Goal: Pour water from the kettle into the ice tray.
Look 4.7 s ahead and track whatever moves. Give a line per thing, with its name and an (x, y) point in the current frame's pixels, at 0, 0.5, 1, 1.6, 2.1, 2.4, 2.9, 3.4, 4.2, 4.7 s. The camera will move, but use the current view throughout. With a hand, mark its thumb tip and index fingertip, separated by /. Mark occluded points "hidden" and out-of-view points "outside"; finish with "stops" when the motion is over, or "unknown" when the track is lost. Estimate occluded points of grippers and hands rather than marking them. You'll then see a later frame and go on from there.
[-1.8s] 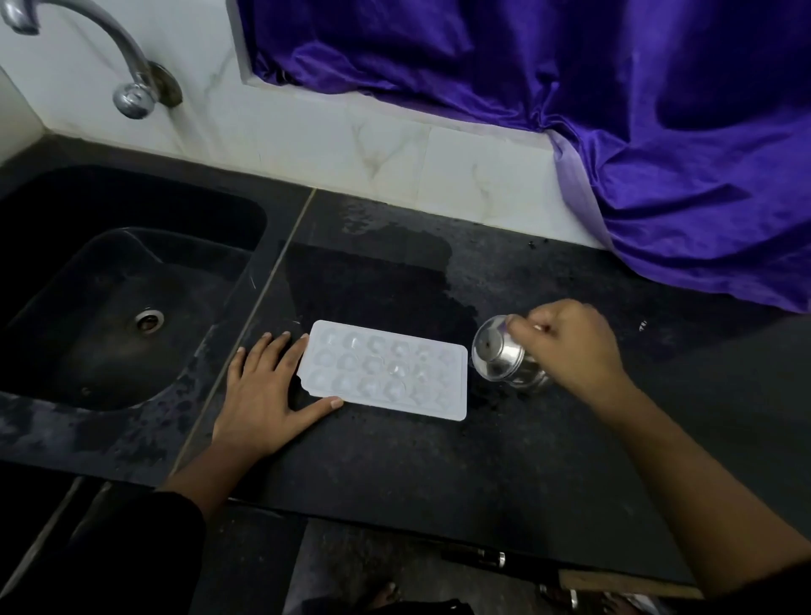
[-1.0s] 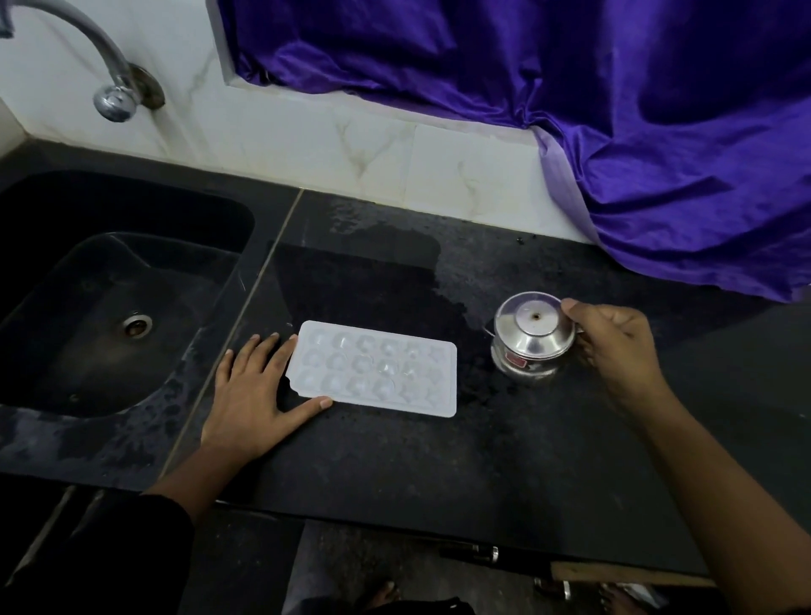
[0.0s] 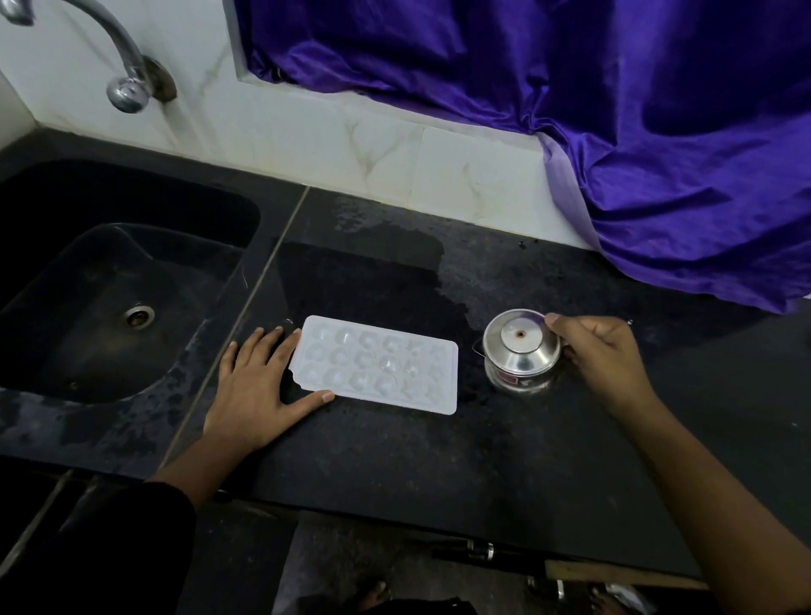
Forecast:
small steel kettle: (521, 350) (441, 365) (491, 335) (411, 363) (453, 331) (398, 347) (407, 346) (393, 328) (401, 327) (343, 336)
right hand: (544, 316)/(561, 357) (437, 330)/(469, 358) (509, 298)/(528, 339) (402, 326)/(435, 353) (460, 292)/(492, 331) (390, 311)/(429, 335) (404, 309)/(443, 336) (388, 290)/(432, 315) (396, 284)/(437, 315) (327, 298)/(364, 322)

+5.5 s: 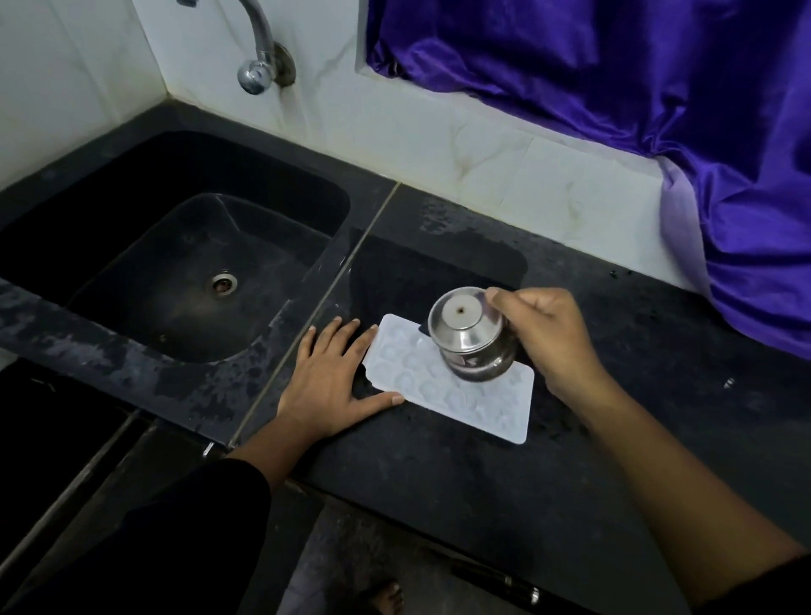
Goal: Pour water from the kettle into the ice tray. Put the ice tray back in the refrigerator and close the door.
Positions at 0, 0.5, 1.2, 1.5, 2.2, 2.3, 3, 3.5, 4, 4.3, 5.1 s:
small steel kettle: (471, 332) (506, 263) (514, 267) (513, 272) (513, 272) (513, 272) (513, 272) (513, 272) hidden hidden hidden
white ice tray: (447, 379) (447, 379) (447, 379) (447, 379) (447, 375) (447, 376) (365, 372) (114, 415) outside outside hidden
left hand: (401, 392)/(372, 323) (400, 392)/(372, 326) (400, 390)/(373, 325) (399, 391)/(372, 326) (390, 379)/(372, 336) (388, 377)/(373, 337) (235, 345)/(253, 370) outside outside outside unknown
right hand: (496, 288)/(523, 331) (543, 257)/(532, 291) (515, 274)/(501, 282) (540, 252)/(549, 267) (527, 405)/(526, 388) (525, 407)/(525, 388) (468, 382)/(453, 364) (266, 365)/(250, 349) (61, 403)/(22, 403) outside unknown

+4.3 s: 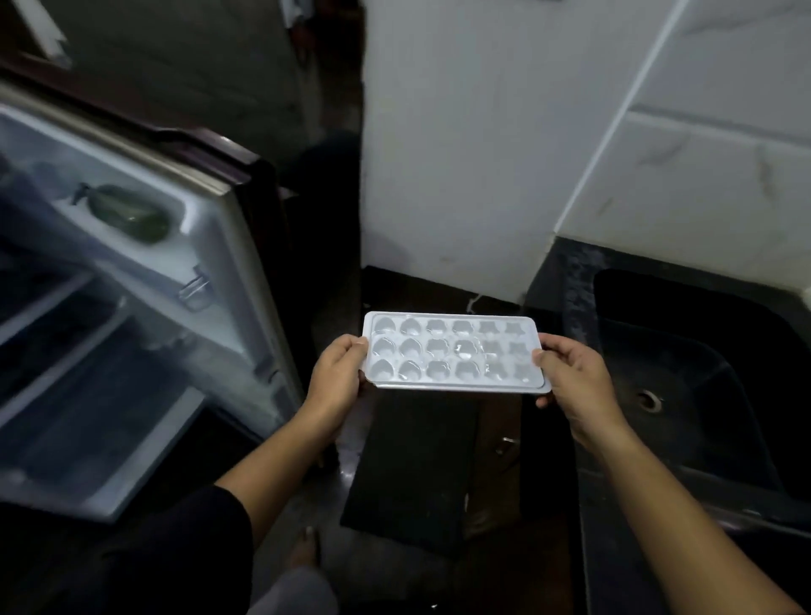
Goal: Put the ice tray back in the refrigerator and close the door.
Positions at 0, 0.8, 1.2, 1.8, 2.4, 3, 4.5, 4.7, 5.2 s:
white ice tray: (454, 353) (120, 411) outside outside outside outside outside stops
left hand: (363, 344)/(371, 359) outside outside outside outside outside outside outside outside
right hand: (536, 354)/(528, 338) (222, 381)/(211, 368) (18, 326)/outside outside outside outside outside outside outside

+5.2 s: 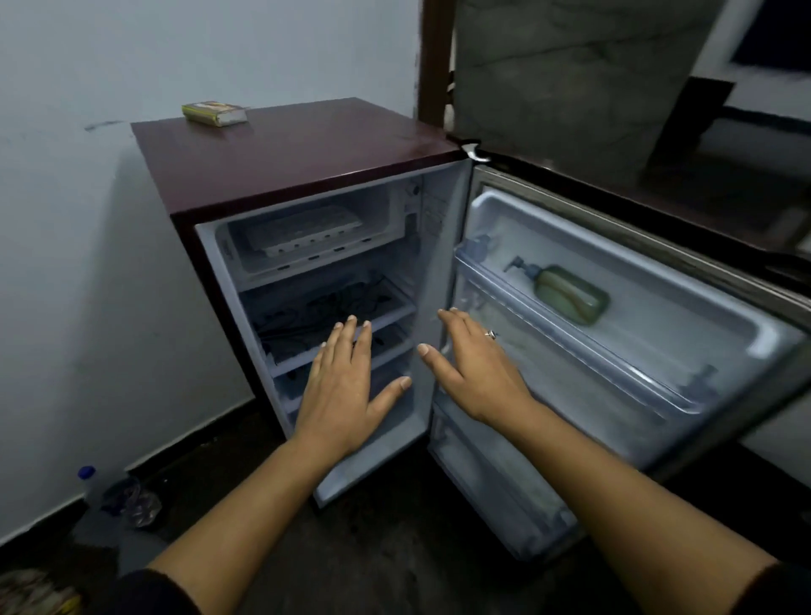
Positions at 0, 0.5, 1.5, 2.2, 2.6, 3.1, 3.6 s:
maroon refrigerator door: (583, 368) (583, 368) (631, 395) (504, 413) (425, 348) (390, 314) (377, 314)
left hand: (406, 375)/(364, 319) (652, 391)/(599, 300) outside (575, 358)/(551, 293) (318, 263)/(306, 246) (218, 206)/(208, 189) (211, 199)/(209, 193)
right hand: (422, 343)/(441, 306) (738, 424)/(745, 389) outside (560, 391)/(563, 420) (370, 355)/(382, 392) (263, 289)/(278, 320) (249, 179)/(282, 198)

